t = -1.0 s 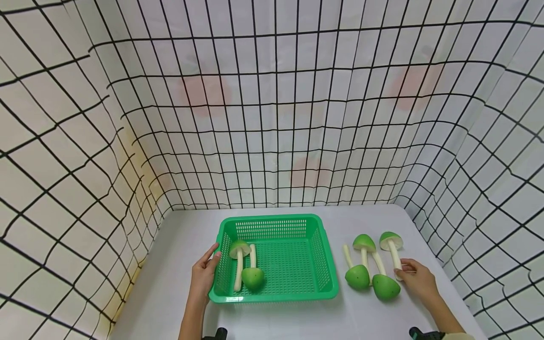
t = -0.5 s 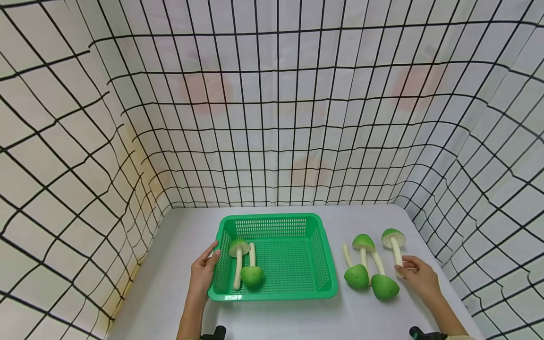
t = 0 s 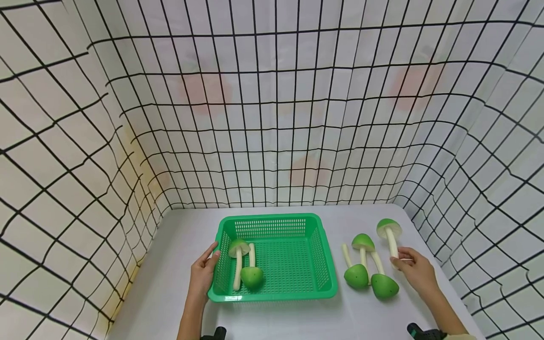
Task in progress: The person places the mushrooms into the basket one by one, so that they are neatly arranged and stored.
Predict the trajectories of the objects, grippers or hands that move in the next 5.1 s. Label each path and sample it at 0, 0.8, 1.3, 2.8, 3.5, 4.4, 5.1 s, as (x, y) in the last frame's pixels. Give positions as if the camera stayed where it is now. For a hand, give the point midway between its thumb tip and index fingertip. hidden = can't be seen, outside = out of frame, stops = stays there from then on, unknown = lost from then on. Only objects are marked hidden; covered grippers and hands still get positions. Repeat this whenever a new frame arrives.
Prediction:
green-capped toy mushroom with white stem: (390, 234) (375, 224) (361, 218) (313, 215) (297, 222) (283, 229) (269, 236)
right hand: (396, 252) (380, 243) (367, 237) (319, 235) (303, 241) (289, 248) (277, 254)

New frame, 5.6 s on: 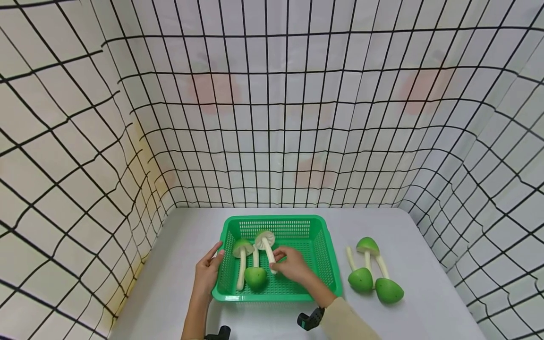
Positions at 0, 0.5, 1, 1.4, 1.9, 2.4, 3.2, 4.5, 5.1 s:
right hand: (274, 260) (272, 262) (273, 268) (273, 270) (276, 266) (283, 260) (305, 248) (350, 234) (362, 239)

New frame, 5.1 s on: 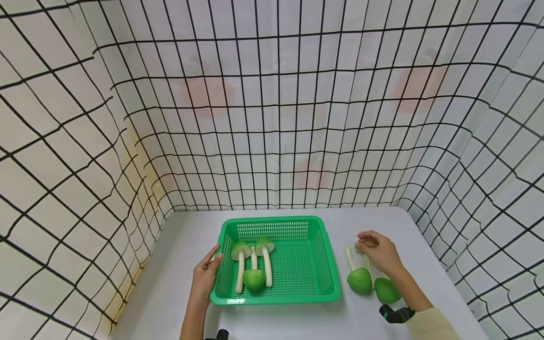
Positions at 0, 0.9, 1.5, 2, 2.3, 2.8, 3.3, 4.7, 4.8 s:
green-capped toy mushroom with white stem: (386, 287) (386, 287) (386, 287) (388, 286) (388, 286) (390, 287) (395, 287) (387, 271) (385, 269)
right hand: (360, 239) (373, 247) (380, 257) (386, 262) (386, 264) (388, 264) (395, 262) (387, 245) (385, 243)

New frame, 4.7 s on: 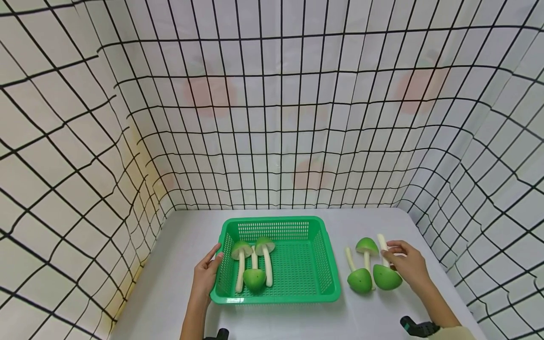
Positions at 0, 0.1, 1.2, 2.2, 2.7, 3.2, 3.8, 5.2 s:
green-capped toy mushroom with white stem: (387, 272) (385, 270) (358, 257) (326, 259) (312, 263) (302, 266) (293, 272) (282, 278)
right hand: (387, 247) (385, 244) (358, 230) (326, 231) (313, 235) (304, 240) (294, 249) (285, 256)

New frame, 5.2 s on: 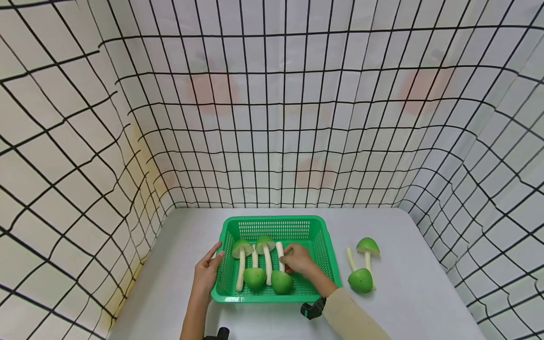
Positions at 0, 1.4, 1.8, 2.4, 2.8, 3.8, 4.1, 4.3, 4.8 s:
right hand: (285, 255) (294, 252) (300, 249) (305, 243) (313, 241) (336, 236) (345, 239) (351, 240) (362, 246)

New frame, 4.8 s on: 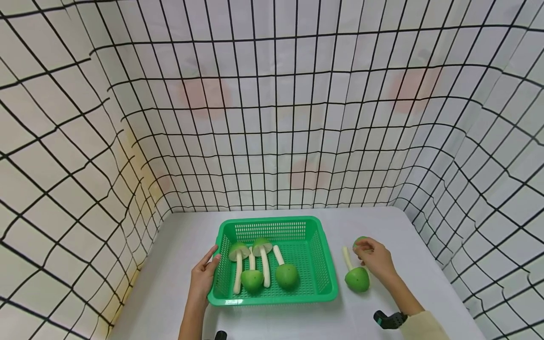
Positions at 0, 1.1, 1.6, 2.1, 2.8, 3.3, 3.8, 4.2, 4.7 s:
green-capped toy mushroom with white stem: (360, 244) (360, 244) (363, 249) (363, 249) (364, 248) (366, 243) (366, 238) (364, 233) (359, 228)
right hand: (358, 245) (371, 261) (369, 262) (368, 262) (370, 261) (374, 256) (373, 250) (371, 245) (365, 241)

